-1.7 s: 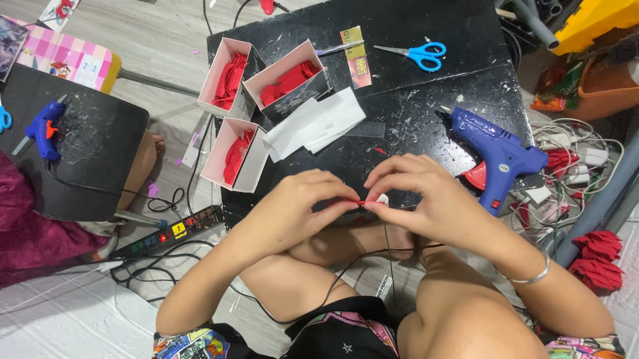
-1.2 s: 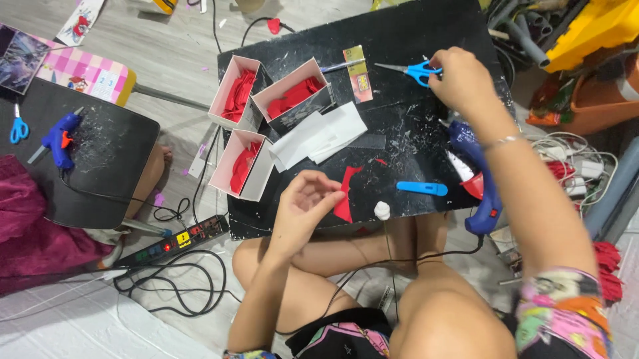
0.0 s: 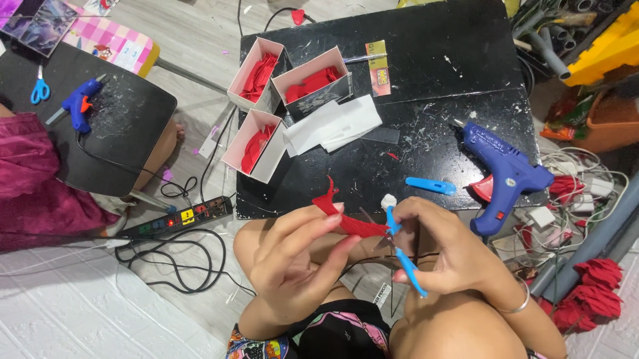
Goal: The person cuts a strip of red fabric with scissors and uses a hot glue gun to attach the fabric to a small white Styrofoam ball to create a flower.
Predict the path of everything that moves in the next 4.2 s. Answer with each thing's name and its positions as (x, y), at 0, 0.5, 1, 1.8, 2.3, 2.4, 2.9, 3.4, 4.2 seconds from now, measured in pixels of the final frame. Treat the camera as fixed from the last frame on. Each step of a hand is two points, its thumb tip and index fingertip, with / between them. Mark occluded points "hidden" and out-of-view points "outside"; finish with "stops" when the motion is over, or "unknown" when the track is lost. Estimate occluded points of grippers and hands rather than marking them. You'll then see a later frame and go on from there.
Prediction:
red fabric strip: (351, 223) (365, 224) (359, 224) (355, 225) (353, 222) (352, 223) (354, 228) (356, 229) (363, 233)
left hand: (355, 237)/(331, 218) (367, 243)/(348, 223) (359, 241)/(340, 222) (363, 243)/(336, 221) (344, 229)/(319, 215) (344, 229)/(314, 218) (352, 235)/(311, 213) (357, 238)/(315, 214) (363, 248)/(328, 219)
right hand: (387, 278)/(395, 229) (392, 285)/(392, 233) (387, 283)/(392, 235) (392, 258)/(398, 245) (396, 254)/(401, 246) (395, 255)/(401, 249) (392, 258)/(402, 247) (392, 259)/(400, 248) (388, 274)/(401, 242)

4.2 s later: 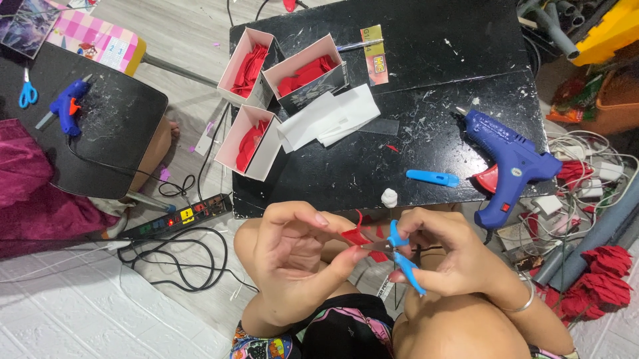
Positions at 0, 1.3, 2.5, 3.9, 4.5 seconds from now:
red fabric strip: (359, 239) (362, 244) (366, 246) (342, 242) (346, 226)
blue-handled scissors: (395, 251) (391, 249) (390, 248) (368, 148) (368, 148)
left hand: (359, 255)/(321, 226) (354, 250)/(346, 230) (357, 238)/(352, 227) (319, 238)/(307, 237) (348, 242)/(335, 216)
right hand: (388, 278)/(401, 243) (393, 261)/(400, 248) (384, 270)/(400, 248) (368, 249)/(354, 237) (373, 227)/(363, 219)

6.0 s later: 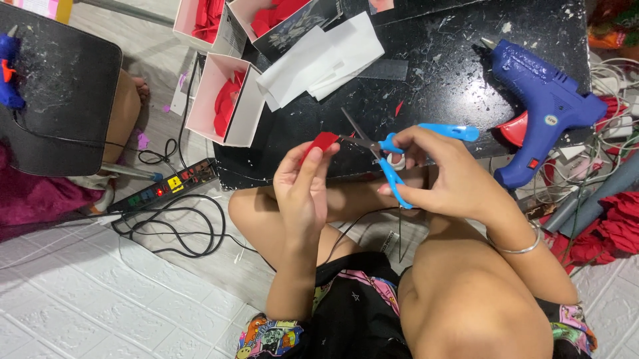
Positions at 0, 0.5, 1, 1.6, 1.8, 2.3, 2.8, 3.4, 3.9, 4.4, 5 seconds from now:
red fabric strip: (319, 146) (345, 196) (369, 236) (378, 231) (378, 236) (374, 237) (373, 234) (372, 228) (372, 225) (367, 230) (383, 251)
blue-handled scissors: (381, 155) (375, 96) (384, 107) stops
left hand: (315, 153)/(315, 141) (332, 208)/(323, 198) (346, 248)/(337, 230) (370, 232)/(367, 221) (369, 237)/(365, 223) (367, 234)/(362, 221) (369, 232)/(368, 224) (363, 232)/(360, 221) (362, 232)/(359, 218) (369, 233)/(362, 218) (374, 257)/(345, 240)
right hand: (389, 190)/(392, 151) (390, 111)/(397, 103) (378, 250)/(377, 218) (381, 242)/(381, 224) (383, 244)/(376, 227) (378, 243)/(377, 223) (390, 259)/(378, 237) (401, 262)/(373, 256) (401, 250)/(376, 253) (397, 251)/(383, 255) (389, 260)/(396, 249)

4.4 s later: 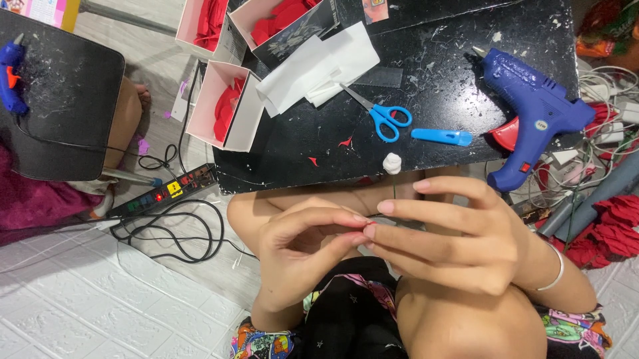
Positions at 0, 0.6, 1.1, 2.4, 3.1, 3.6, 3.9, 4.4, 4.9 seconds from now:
red fabric strip: (363, 231) (378, 251) (388, 262) (390, 252) (395, 221) (460, 167) (451, 169) (409, 265) (400, 270)
white foam ball on a wire stem: (391, 164) (391, 164) (391, 164) (391, 164) (391, 164) (391, 164) (391, 170) (393, 249) (390, 254)
left hand: (365, 235)/(358, 220) (369, 258)/(341, 240) (379, 269)/(366, 253) (387, 268)/(373, 241) (383, 225)/(378, 214) (398, 178)/(393, 149) (396, 180)/(393, 156) (395, 264)/(391, 231) (393, 276)/(388, 240)
right hand: (392, 252)/(379, 256) (385, 261)/(391, 249) (404, 272)/(406, 253) (406, 263)/(408, 242) (404, 232)/(402, 221) (457, 170)/(456, 165) (452, 173)/(443, 159) (421, 272)/(423, 258) (417, 281)/(417, 266)

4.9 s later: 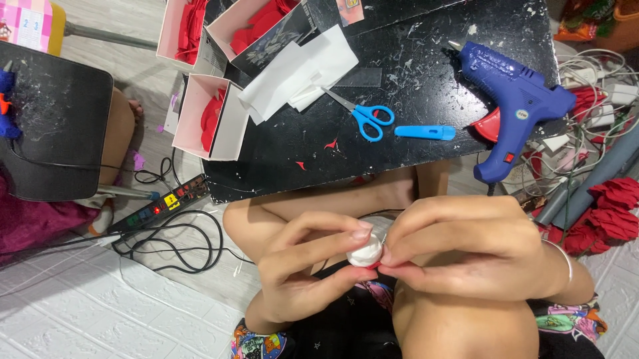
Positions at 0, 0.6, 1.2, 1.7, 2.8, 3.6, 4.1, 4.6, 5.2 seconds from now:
red fabric strip: (373, 265) (369, 155) (379, 170) (372, 163) (361, 113) (364, 114) (365, 112) (356, 164) (395, 215)
large blue hot glue gun: (517, 95) (517, 95) (525, 93) (528, 85) (484, 117) (489, 116) (498, 113) (519, 61) (513, 63)
white foam ball on a wire stem: (364, 250) (352, 152) (361, 163) stops
left hand: (369, 272)/(361, 237) (355, 158)/(356, 144) (368, 171)/(370, 168) (366, 177)/(359, 164) (346, 120)/(349, 117) (349, 120)/(351, 118) (349, 119)/(352, 115) (342, 164)/(347, 160) (386, 210)/(373, 200)
right hand: (389, 275)/(387, 260) (503, 131)/(520, 168) (513, 131)/(508, 124) (529, 119)/(526, 122) (498, 162)/(486, 148) (503, 161)/(492, 144) (508, 158)/(499, 145) (520, 87)/(506, 101) (400, 215)/(389, 203)

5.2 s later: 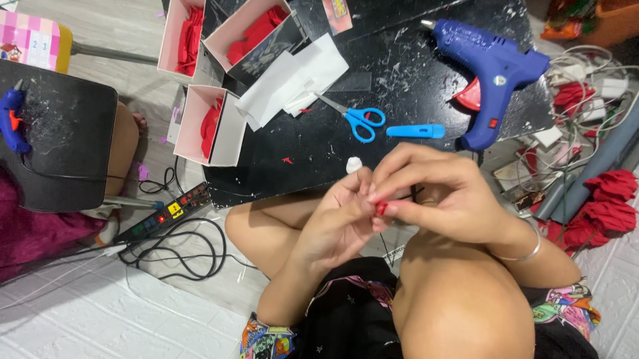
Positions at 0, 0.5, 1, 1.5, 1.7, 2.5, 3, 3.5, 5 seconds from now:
red fabric strip: (380, 208) (456, 123) (394, 236) (371, 260) (369, 259) (360, 254) (360, 273) (362, 273) (247, 304)
large blue hot glue gun: (492, 66) (492, 66) (492, 66) (492, 66) (492, 66) (492, 66) (492, 66) (492, 66) (460, 274)
white foam ball on a wire stem: (353, 166) (353, 166) (352, 213) (353, 244) (353, 243) (352, 241) (352, 257) (347, 251) (242, 273)
left hand: (373, 205)/(362, 197) (368, 186)/(348, 159) (363, 225)/(340, 200) (360, 259)/(344, 232) (360, 258)/(342, 232) (359, 261)/(339, 233) (348, 278)/(344, 249) (342, 269)/(336, 241) (232, 268)/(241, 259)
right hand: (384, 207)/(372, 196) (456, 128)/(458, 121) (400, 241)/(400, 226) (388, 263)/(385, 247) (387, 262)/(383, 246) (382, 263)/(377, 243) (380, 283)/(373, 260) (379, 301)/(374, 253) (485, 246)/(485, 202)

